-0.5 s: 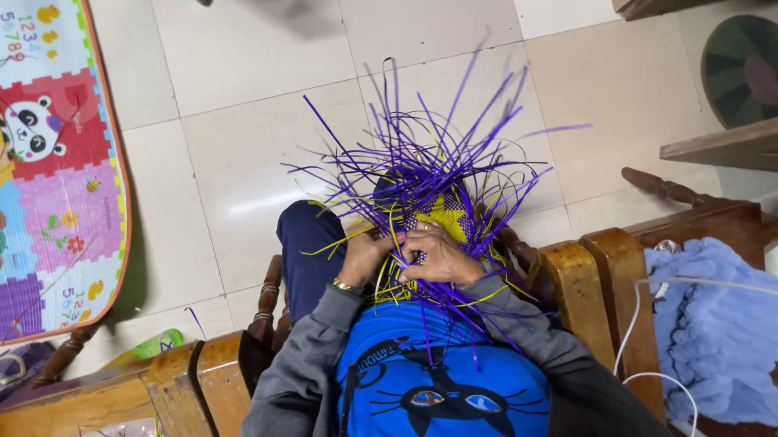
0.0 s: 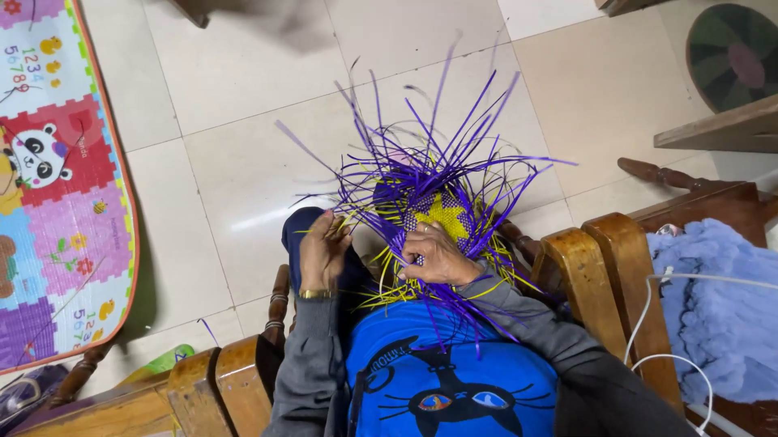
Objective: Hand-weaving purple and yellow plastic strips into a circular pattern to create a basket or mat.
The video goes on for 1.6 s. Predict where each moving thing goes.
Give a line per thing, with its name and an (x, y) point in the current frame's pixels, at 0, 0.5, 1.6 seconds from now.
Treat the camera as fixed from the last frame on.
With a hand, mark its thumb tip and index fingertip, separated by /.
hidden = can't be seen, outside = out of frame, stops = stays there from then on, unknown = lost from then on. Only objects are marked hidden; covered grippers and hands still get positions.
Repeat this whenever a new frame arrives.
left hand: (336, 210)/(335, 217) (388, 238)/(383, 247) (408, 221)/(403, 224)
right hand: (397, 277)/(413, 264) (401, 279)/(417, 264) (407, 226)/(400, 224)

